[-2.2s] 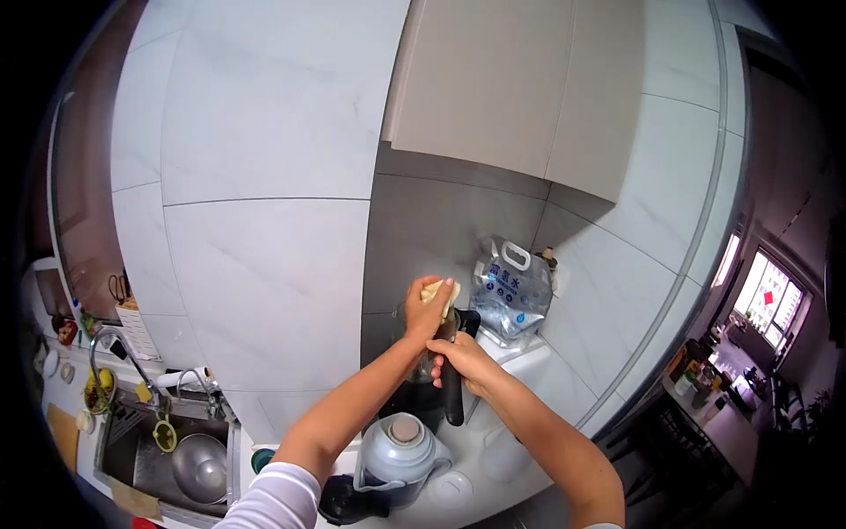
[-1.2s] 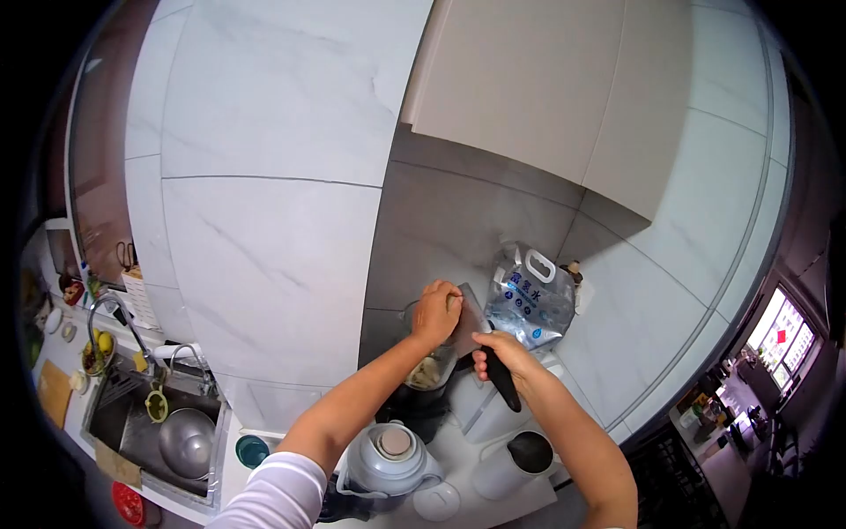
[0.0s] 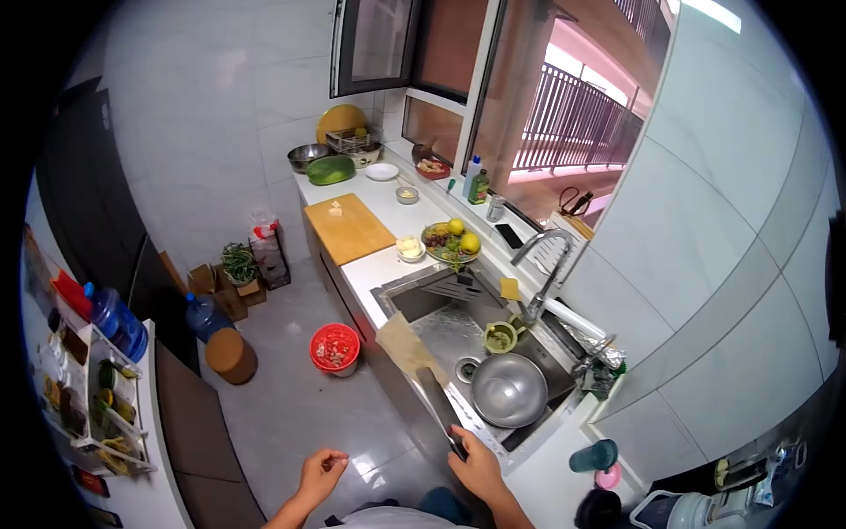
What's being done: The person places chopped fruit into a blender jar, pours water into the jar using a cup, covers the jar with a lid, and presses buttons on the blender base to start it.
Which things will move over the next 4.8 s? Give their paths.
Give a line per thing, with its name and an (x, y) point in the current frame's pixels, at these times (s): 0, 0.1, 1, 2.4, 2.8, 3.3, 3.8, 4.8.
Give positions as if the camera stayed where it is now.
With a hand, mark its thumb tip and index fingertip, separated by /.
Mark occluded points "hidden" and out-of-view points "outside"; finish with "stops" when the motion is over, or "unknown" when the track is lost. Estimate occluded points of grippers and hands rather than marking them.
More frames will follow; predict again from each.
cleaver with black handle: (442, 409) (411, 395) (359, 233) stops
small white bowl: (410, 250) (410, 250) (410, 250) (403, 251) (397, 309) (427, 484) outside (772, 462)
portion of pale and green fruit slices: (410, 246) (410, 246) (410, 246) (404, 258) (398, 320) (425, 486) outside (773, 456)
left hand: (346, 462)/(346, 459) (332, 457)/(332, 455) (273, 318)/(274, 325) (330, 251)/(333, 254) (363, 281)/(365, 285) (416, 413)/(418, 415) (493, 477)/(497, 475) (588, 499)/(587, 497)
right hand: (452, 456)/(458, 428) (421, 429)/(423, 404) (353, 246)/(357, 240) (397, 260)/(411, 262) (391, 322)/(409, 327) (411, 502)/(434, 500) outside (779, 468)/(771, 467)

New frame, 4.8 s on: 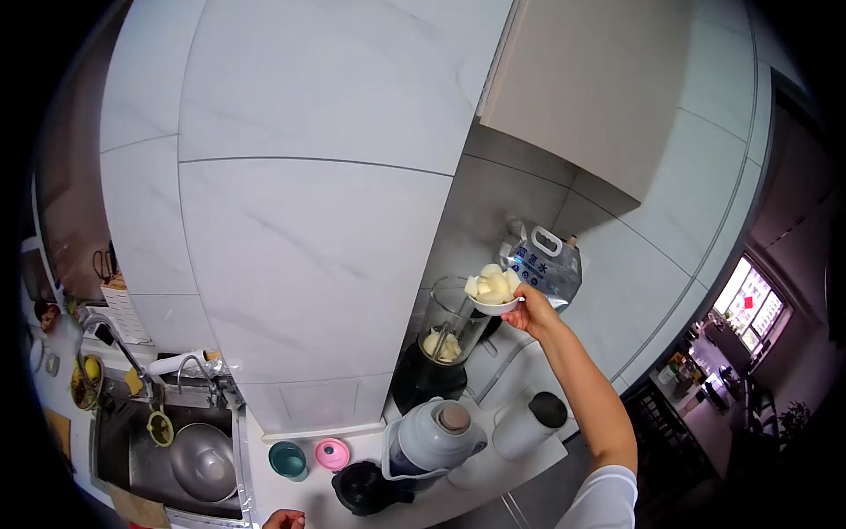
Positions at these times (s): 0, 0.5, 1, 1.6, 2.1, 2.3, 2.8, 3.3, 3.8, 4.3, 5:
small white bowl: (494, 295) (469, 288) (476, 280) (535, 414) (429, 519) outside outside outside outside outside outside
portion of pale and green fruit slices: (493, 284) (459, 298) (445, 339) stops
left hand: (302, 520)/(302, 518) (321, 522)/(319, 519) (328, 513)/(325, 510) (350, 503)/(351, 501) (417, 513)/(410, 505) outside/(379, 523) outside outside outside outside outside
right hand: (515, 290)/(502, 295) (481, 280)/(486, 270) (489, 281)/(489, 263) (536, 405)/(516, 397) (439, 509)/(421, 506) (417, 525)/(401, 522) (491, 484)/(494, 477) (514, 446)/(542, 435) unknown

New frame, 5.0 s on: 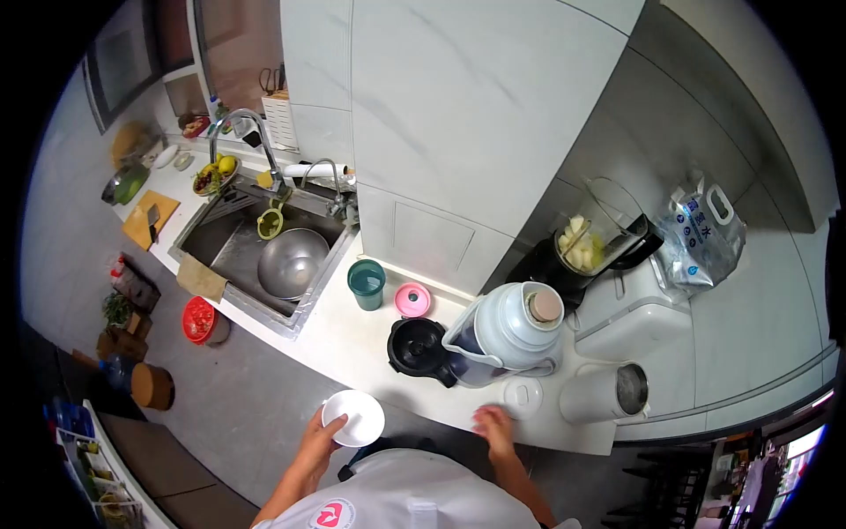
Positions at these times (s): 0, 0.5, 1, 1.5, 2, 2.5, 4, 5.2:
small white bowl: (353, 418) (338, 418) (309, 407) (304, 390) (288, 380) (257, 331) (288, 335) (291, 344)
teal cup with flower print: (366, 283) (366, 283) (366, 283) (366, 283) (369, 282) (337, 268) (209, 196) (201, 186)
left hand: (346, 416)/(342, 403) (332, 417)/(329, 405) (302, 405)/(302, 393) (297, 389)/(297, 378) (279, 376)/(281, 369) (249, 325)/(254, 317) (280, 330)/(286, 321) (284, 338)/(290, 330)
right hand: (482, 412)/(484, 407) (419, 367)/(413, 376) (419, 358)/(411, 364) (363, 331)/(393, 304) (353, 297)/(386, 268) (319, 283)/(354, 243) (168, 228)/(149, 195) (147, 237)/(111, 179)

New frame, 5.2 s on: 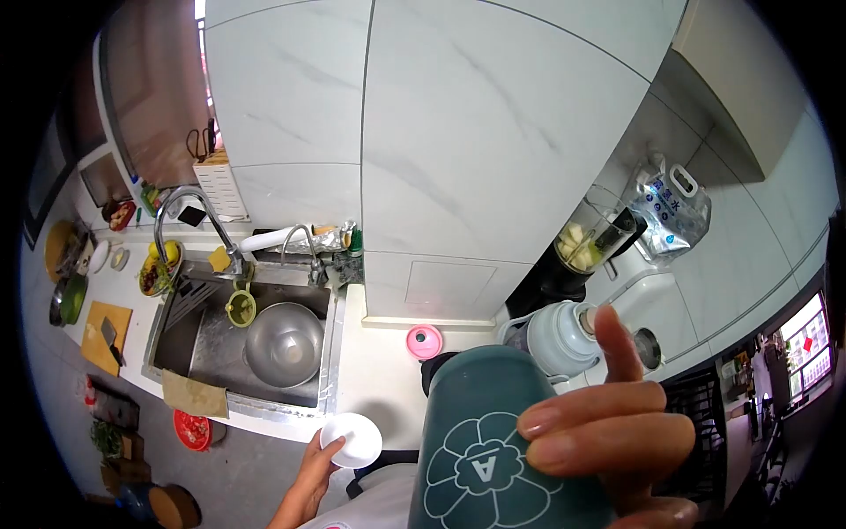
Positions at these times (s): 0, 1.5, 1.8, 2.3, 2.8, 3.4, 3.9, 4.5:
small white bowl: (350, 440) (329, 394) (334, 374) (335, 402) (345, 418) (368, 414) (379, 404) (363, 402)
teal cup with flower print: (492, 443) (449, 404) (404, 400) (392, 365) (385, 347) stops
left hand: (343, 440)/(338, 426) (322, 395)/(318, 386) (329, 375)/(323, 366) (329, 404)/(322, 392) (338, 418)/(330, 407) (361, 416)/(355, 404) (371, 405)/(367, 391) (354, 404)/(343, 382)
right hand: outside (419, 426)/(450, 349) (397, 427)/(412, 374) (382, 382)/(405, 346) (373, 362)/(399, 331) (436, 408)/(435, 401) (489, 428)/(483, 425) (467, 440)/(462, 438)

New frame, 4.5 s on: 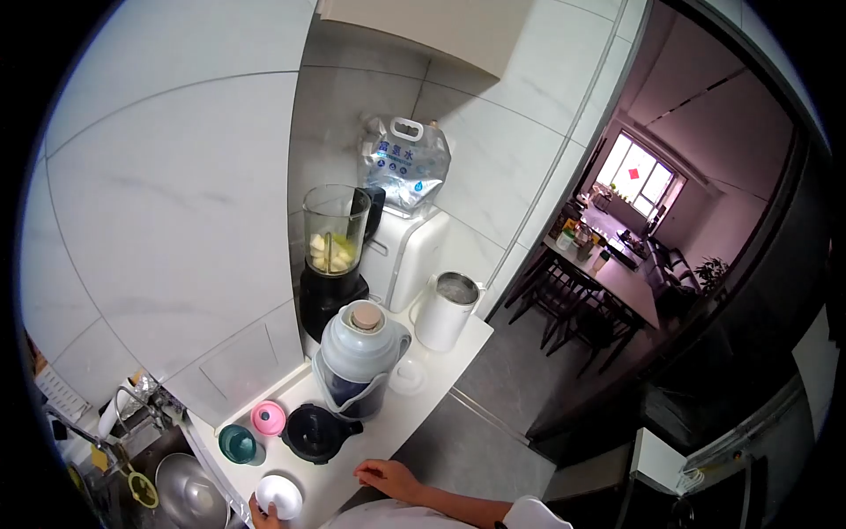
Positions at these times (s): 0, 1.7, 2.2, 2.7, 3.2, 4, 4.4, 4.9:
translucent beige cup: hidden (601, 263) (601, 263) (601, 263) (603, 265) (592, 307) (586, 360) (487, 373)
dark green cup lid: hidden (605, 255) (605, 255) (605, 255) (606, 256) (605, 304) (610, 359) (529, 399)
left hand: (275, 504)/(251, 493) (535, 328)/(537, 320) (553, 281)/(551, 275) unknown
right hand: (360, 474)/(357, 474) (575, 323)/(573, 321) (603, 269)/(608, 270) unknown

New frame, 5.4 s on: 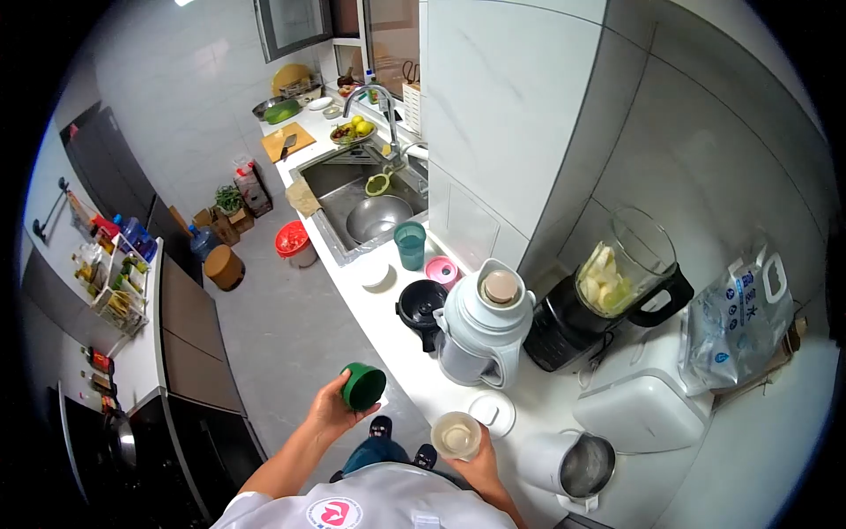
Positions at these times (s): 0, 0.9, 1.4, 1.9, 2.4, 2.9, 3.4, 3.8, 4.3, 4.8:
white electric kettle: (567, 464) (567, 464) (567, 464) (567, 464) (571, 464) (576, 460) (545, 480) (537, 481) (538, 476) (537, 474)
translucent beige cup: (456, 436) (432, 382) (431, 377) (429, 372) (429, 372) (428, 372) (449, 405) (481, 442) (487, 447) (487, 446)
dark green cup lid: (362, 386) (371, 302) (379, 301) (368, 303) stops
left hand: (347, 370)/(363, 373) (360, 289)/(385, 307) (359, 291)/(387, 313) (356, 308)/(370, 313) (389, 361)/(392, 342) (428, 401)/(426, 348) (445, 429)/(457, 385) (475, 463)/(491, 419) stops
right hand: (441, 454)/(466, 421) (412, 391)/(444, 383) (418, 403)/(459, 396) (559, 518)/(568, 523) (605, 497)/(599, 492) (609, 494)/(595, 499) (610, 501)/(587, 525) (609, 483)/(600, 514) (606, 472)/(605, 506) (606, 473)/(605, 505)

